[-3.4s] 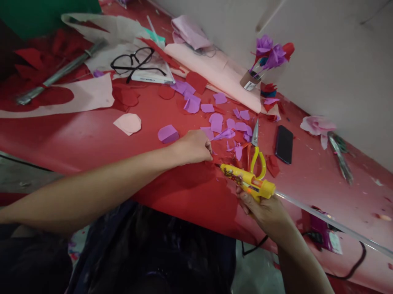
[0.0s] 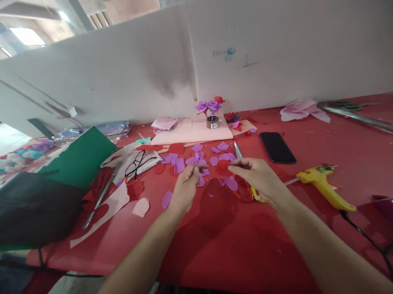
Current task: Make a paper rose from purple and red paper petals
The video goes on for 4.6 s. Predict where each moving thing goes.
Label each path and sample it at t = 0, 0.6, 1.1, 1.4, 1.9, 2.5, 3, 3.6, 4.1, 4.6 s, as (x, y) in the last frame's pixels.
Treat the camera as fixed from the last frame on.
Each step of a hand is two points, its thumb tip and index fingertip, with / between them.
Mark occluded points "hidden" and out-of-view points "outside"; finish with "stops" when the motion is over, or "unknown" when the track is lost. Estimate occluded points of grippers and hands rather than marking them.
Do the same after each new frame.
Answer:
purple and red paper rose on a stem: (200, 163) (213, 166) (214, 169) (216, 169) (215, 170) (215, 172) (216, 172) (217, 174) (218, 173) (220, 175)
left hand: (202, 168)/(207, 171) (215, 175)/(213, 178) (217, 177)/(215, 180) (219, 177)/(217, 181) (219, 177)/(217, 180) (218, 179)/(217, 180) (218, 180)/(219, 179) (218, 180)/(220, 180) (219, 181)/(220, 181) (220, 184)/(221, 185)
right hand: (228, 168)/(228, 169) (227, 165)/(228, 166) (226, 166)/(226, 169) (224, 169)/(223, 170) (228, 173)/(224, 171) (217, 178)/(221, 174) (214, 182)/(214, 176) (220, 180)/(223, 169) (216, 182)/(217, 172) (215, 184)/(214, 178)

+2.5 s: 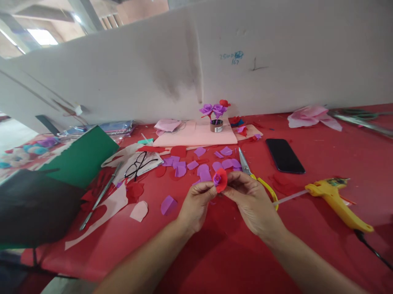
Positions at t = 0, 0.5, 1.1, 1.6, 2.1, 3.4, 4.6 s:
purple and red paper rose on a stem: (218, 180) (219, 180) (220, 182) (221, 182) (223, 184) stops
left hand: (221, 188)/(219, 188) (221, 189)/(222, 187) (221, 189)/(223, 189) (222, 190)/(223, 190) (223, 194)/(223, 194) (226, 194)/(228, 194) (219, 189)/(224, 192)
right hand: (220, 188)/(225, 183) (217, 191)/(217, 184) (224, 190)/(227, 177) (219, 192)/(220, 181) (218, 194)/(217, 187) (218, 193)/(214, 189) (232, 173)/(225, 172)

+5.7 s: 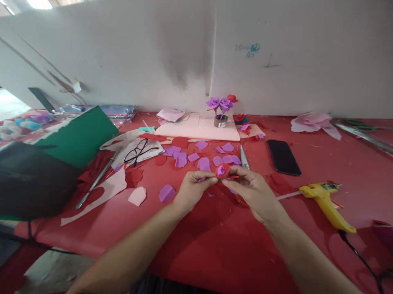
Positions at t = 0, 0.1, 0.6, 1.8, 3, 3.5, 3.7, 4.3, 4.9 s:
purple and red paper rose on a stem: (222, 171) (224, 173) (227, 178) (221, 170) (219, 172) (217, 170) (214, 174) (218, 170) (218, 172)
red paper petal: (223, 168) (225, 171) (230, 176) (223, 167) (213, 170) (212, 169) (210, 172) (212, 171) (212, 174)
left hand: (221, 179)/(221, 179) (223, 181)/(223, 181) (224, 184)/(227, 184) (217, 177)/(220, 175) (215, 179)/(214, 171) (210, 174)/(212, 169) (208, 167)/(208, 172) (219, 177)/(220, 174) (221, 177)/(222, 174)
right hand: (223, 180)/(221, 173) (220, 181)/(218, 177) (219, 184)/(219, 182) (233, 177)/(233, 170) (221, 178)/(220, 177) (220, 179)/(220, 179) (219, 180)/(218, 179) (221, 179)/(221, 177) (223, 178)/(222, 178)

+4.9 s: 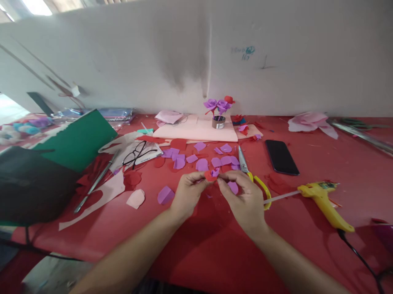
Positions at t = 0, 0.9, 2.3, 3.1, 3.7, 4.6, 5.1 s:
purple and red paper rose on a stem: (215, 173) (223, 184) (219, 179) (215, 173) (211, 173) (201, 160) (205, 158)
red paper petal: (209, 176) (221, 181) (220, 174) (214, 176) (210, 175) hidden hidden
left hand: (218, 179)/(220, 175) (222, 188)/(223, 190) (219, 183)/(218, 188) (218, 182)/(218, 181) (217, 181)/(217, 179) (205, 166)/(205, 171) (206, 166)/(204, 172)
right hand: (221, 180)/(219, 179) (227, 170)/(223, 176) (229, 171)/(223, 176) (222, 181)/(220, 181) (222, 186)/(217, 180) (303, 186)/(295, 181) (316, 201)/(329, 194)

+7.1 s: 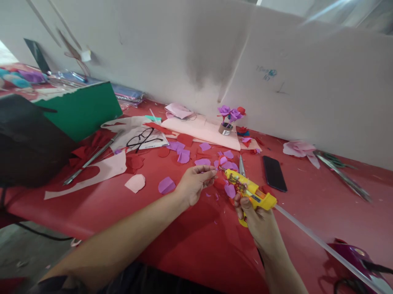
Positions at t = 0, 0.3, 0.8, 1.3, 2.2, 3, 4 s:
yellow hot glue gun: (251, 192) (252, 191) (252, 192) (251, 195) (252, 195) (297, 209) (295, 207)
purple and red paper rose on a stem: (220, 166) (221, 165) (221, 166) (221, 169) (220, 170) (210, 144) (200, 148)
purple paper petal: (230, 190) (230, 190) (230, 190) (230, 190) (230, 190) (230, 190) (217, 178)
left hand: (220, 172)/(214, 171) (219, 172)/(214, 171) (219, 174)/(215, 172) (220, 174)/(216, 173) (213, 173)/(218, 172) (208, 157)/(204, 157) (198, 161)/(194, 160)
right hand: (240, 195)/(237, 201) (240, 195)/(237, 203) (240, 195)/(238, 207) (240, 197)/(239, 210) (237, 199)/(242, 212) (291, 213)/(292, 214) (213, 181)/(212, 180)

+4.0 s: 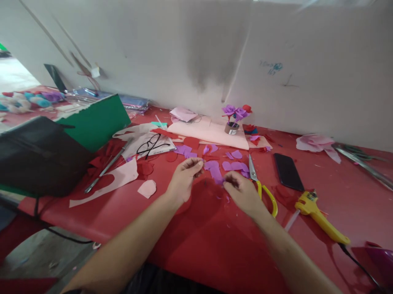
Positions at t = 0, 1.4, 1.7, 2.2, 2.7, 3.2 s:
purple and red paper rose on a stem: (206, 151) (232, 175) (234, 177) (237, 179) (239, 180) (239, 183)
left hand: (206, 164)/(201, 164) (221, 182)/(224, 184) (224, 184)/(226, 186) (226, 185)/(226, 188) (227, 185)/(226, 187) (231, 189)/(227, 186)
right hand: (223, 184)/(222, 183) (232, 186)/(235, 186) (232, 184)/(235, 185) (234, 182)/(239, 185) (233, 184)/(244, 186) (233, 188)/(236, 183)

